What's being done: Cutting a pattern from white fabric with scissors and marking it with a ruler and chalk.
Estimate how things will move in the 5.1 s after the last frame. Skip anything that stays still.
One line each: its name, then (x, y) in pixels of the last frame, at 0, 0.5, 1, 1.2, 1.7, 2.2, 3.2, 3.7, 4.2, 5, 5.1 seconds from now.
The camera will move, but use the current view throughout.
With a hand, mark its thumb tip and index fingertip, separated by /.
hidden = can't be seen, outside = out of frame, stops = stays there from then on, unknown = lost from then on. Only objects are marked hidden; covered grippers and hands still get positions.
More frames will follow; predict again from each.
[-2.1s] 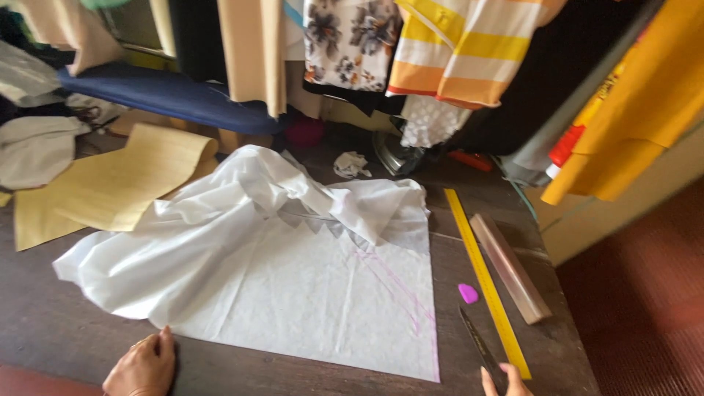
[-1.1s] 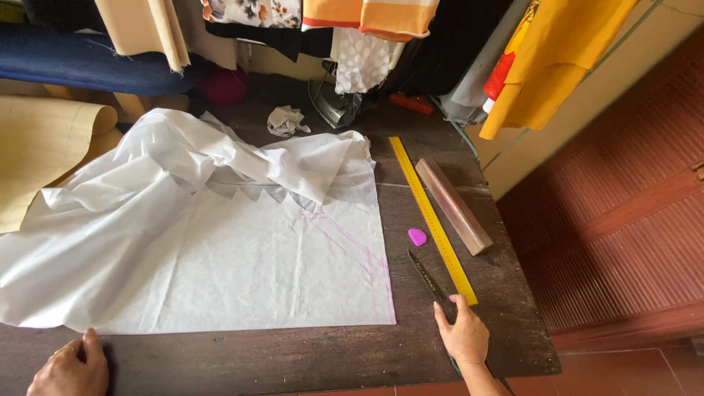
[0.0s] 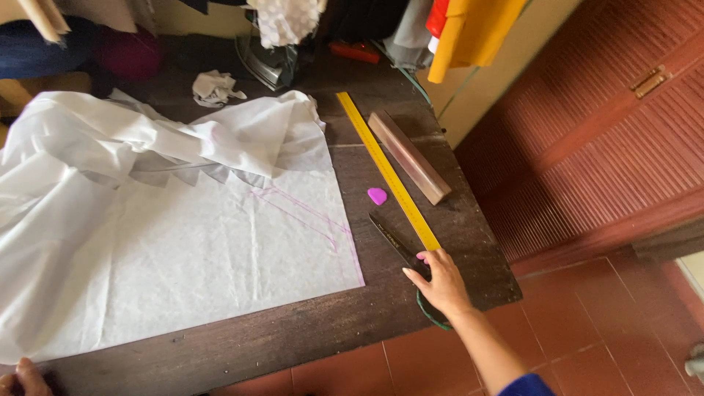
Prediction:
green-handled scissors: (411, 259) (418, 268) (431, 307) (430, 335) (408, 366) (390, 321) (385, 312) (385, 318) (386, 317) (386, 311) (385, 309)
right hand: (408, 274)/(419, 261) (437, 311)/(431, 270) (431, 312)/(438, 314) (415, 333)/(425, 348) (428, 361)/outside (402, 338)/(375, 343) (384, 332)/(381, 339) (383, 334)/(379, 345) (384, 329)/(384, 352) (385, 327)/(393, 355) (385, 330)/(380, 352)

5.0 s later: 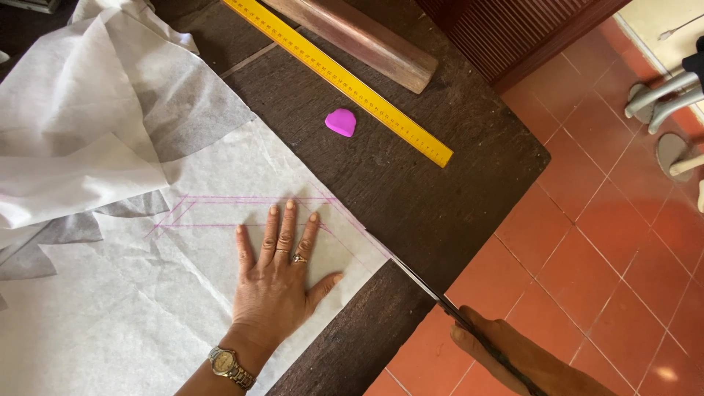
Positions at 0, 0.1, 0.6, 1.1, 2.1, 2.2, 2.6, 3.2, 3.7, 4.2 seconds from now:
green-handled scissors: (449, 307) (449, 308) (449, 307) (450, 308) (447, 304) (446, 303) (445, 303) (447, 303) (433, 294) (430, 296)
right hand: (455, 324)/(483, 354) (462, 335)/(466, 359) (453, 323)/(478, 349) (452, 325)/(474, 351) (445, 316)/(470, 335) (442, 314)/(467, 335) (441, 315)/(457, 338) (445, 315)/(467, 337) (430, 304)/(409, 310) (429, 304)/(417, 320)

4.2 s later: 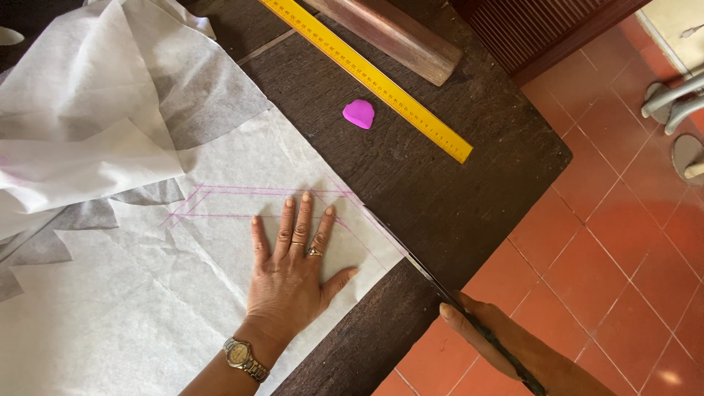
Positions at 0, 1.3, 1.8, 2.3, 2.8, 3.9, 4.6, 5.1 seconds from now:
green-handled scissors: (444, 294) (431, 281) (431, 280) (427, 276) (428, 275) (485, 263) (460, 191) (447, 194)
left hand: (358, 270)/(333, 207) (356, 270)/(331, 209) (357, 269)/(332, 207) (356, 268)/(332, 206) (358, 268)/(333, 206) (358, 275)/(329, 211) (329, 260)/(259, 226) (332, 262)/(262, 232)
right hand: (444, 302)/(429, 318) (427, 290)/(415, 290) (430, 289)/(433, 310) (424, 285)/(417, 296) (425, 285)/(437, 311) (503, 271)/(500, 292) (471, 196)/(486, 209) (455, 203)/(439, 208)

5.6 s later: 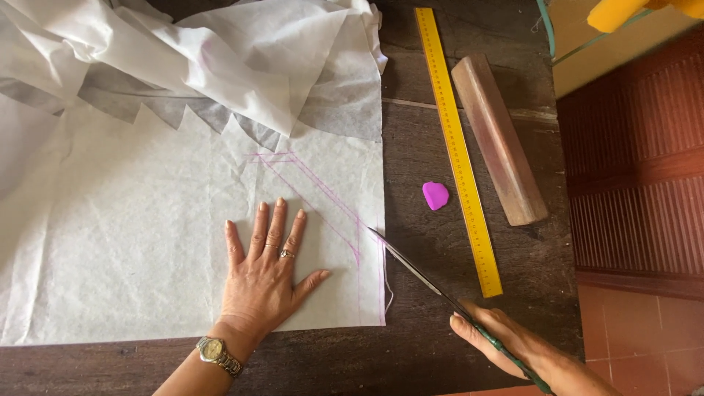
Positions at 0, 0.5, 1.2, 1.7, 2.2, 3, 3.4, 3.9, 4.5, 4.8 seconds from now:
green-handled scissors: (456, 307) (455, 311) (455, 310) (456, 310) (452, 307) (435, 287) (435, 287) (422, 273) stops
right hand: (451, 317)/(451, 332) (448, 321)/(465, 339) (445, 320)/(465, 340) (446, 321)/(470, 339) (489, 395)/(452, 324) (431, 300)/(449, 320) (432, 300)/(456, 317) (419, 287)/(430, 309) (414, 285)/(439, 305) (417, 285)/(438, 304)

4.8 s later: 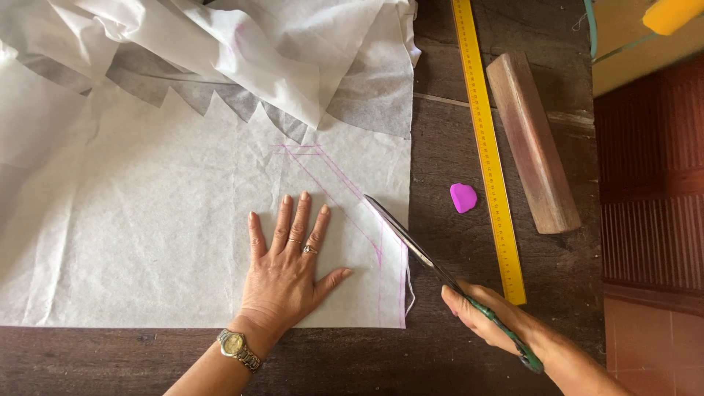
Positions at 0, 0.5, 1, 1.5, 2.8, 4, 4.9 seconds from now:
green-handled scissors: (443, 275) (429, 264) (429, 261) (416, 248) (400, 234) (393, 227) (498, 366)
left hand: (351, 271)/(328, 206) (350, 271)/(326, 206) (352, 271)/(326, 205) (330, 207)/(302, 149) (328, 205)/(301, 148) (328, 205)/(300, 148) (334, 211)/(309, 149)
right hand: (442, 291)/(463, 311) (426, 276)/(438, 298) (425, 276)/(448, 295) (413, 262)/(408, 278) (394, 242)/(385, 251) (382, 235)/(399, 256) (491, 378)/outside

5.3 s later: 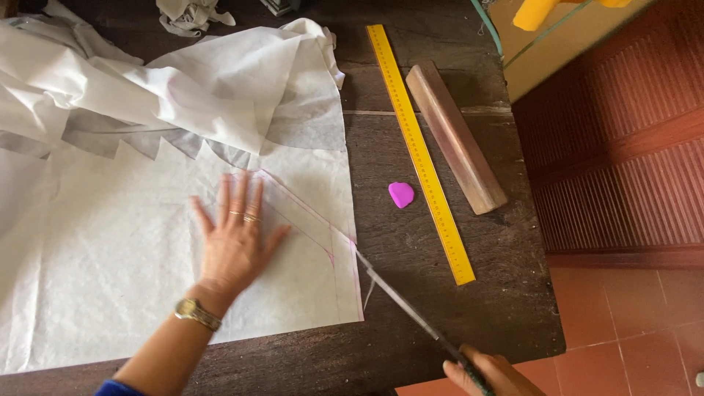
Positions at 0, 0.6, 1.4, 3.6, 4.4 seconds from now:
green-handled scissors: (449, 348) (489, 343) (456, 313) hidden (382, 180)
thin white fabric strip: (371, 286) (401, 253) (410, 200) hidden hidden
left hand: (288, 229)/(263, 180) (385, 242)/(389, 225) (302, 257)/(297, 244) (378, 234)/(358, 201) (285, 217)/(239, 189)
right hand: (443, 361)/(448, 377) (488, 349)/(489, 345) (458, 326)/(448, 326) unknown

